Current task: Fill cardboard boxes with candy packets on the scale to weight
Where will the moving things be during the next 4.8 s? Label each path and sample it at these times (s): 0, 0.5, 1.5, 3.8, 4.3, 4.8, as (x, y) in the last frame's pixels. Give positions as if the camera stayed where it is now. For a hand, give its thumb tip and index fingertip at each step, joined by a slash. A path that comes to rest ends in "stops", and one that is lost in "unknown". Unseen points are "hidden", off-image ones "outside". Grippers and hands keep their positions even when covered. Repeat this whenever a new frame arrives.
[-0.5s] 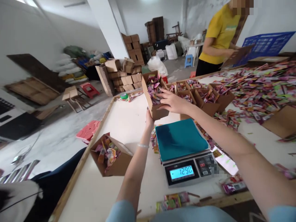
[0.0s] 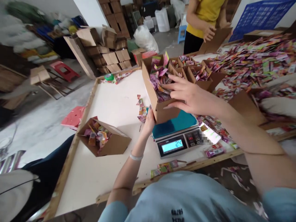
open cardboard box of candy: (160, 88) (166, 98) (171, 102) (125, 120) (109, 130) (109, 130)
open cardboard box of candy: (179, 75) (179, 75) (179, 75) (179, 75) (179, 75) (170, 79)
right hand: (165, 105)/(171, 106) (172, 113)/(174, 115) (201, 114)/(210, 106) unknown

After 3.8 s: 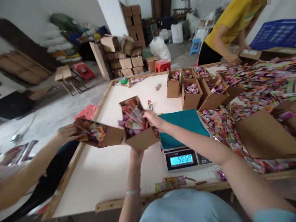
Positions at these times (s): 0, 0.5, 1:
open cardboard box of candy: (137, 123) (122, 132) (122, 132)
open cardboard box of candy: (191, 94) (191, 94) (188, 88)
left hand: (138, 135)/(143, 131) (91, 150)/(77, 149) (176, 94)/(177, 98)

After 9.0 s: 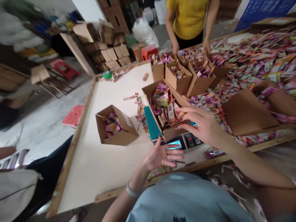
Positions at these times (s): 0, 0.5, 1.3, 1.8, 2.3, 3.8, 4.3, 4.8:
open cardboard box of candy: (116, 126) (116, 126) (116, 126) (116, 126) (83, 140) (78, 130) stops
open cardboard box of candy: (167, 110) (169, 108) (169, 108) (132, 112) (107, 133) (111, 126) stops
left hand: (164, 136)/(179, 148) (133, 137)/(141, 134) (148, 140)/(156, 143) (110, 150)/(98, 148) (70, 153)/(66, 147) unknown
right hand: (178, 124)/(179, 123) (198, 105)/(210, 97) (198, 118)/(187, 98) (133, 122)/(146, 115) (107, 142)/(112, 137) (161, 93)/(161, 96) (154, 106)/(159, 113) unknown

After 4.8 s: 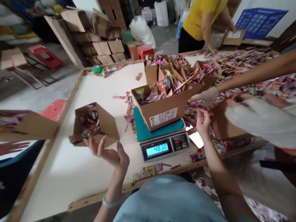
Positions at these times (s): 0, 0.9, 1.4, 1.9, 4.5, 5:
labeled cardboard box of candy: (163, 103) (143, 112) (144, 113) (144, 113) (97, 131) (83, 138)
left hand: (120, 144)/(106, 140) (128, 120)/(118, 110) (108, 121)/(105, 110) (101, 135)/(98, 122) (95, 142)/(97, 134) (58, 161)/(61, 151)

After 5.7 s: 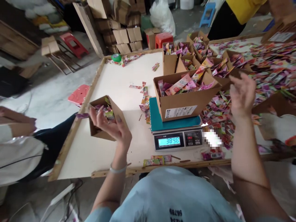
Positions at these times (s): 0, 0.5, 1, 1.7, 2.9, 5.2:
handful of pink candy packets: hidden hidden (235, 99) (263, 24) hidden hidden
left hand: (118, 118)/(102, 110) (130, 120)/(119, 111) unknown
right hand: (227, 91)/(236, 78) (207, 121)/(211, 109) (231, 103)/(233, 104) (237, 56)/(235, 62) (235, 89)/(238, 92) (244, 76)/(238, 75)

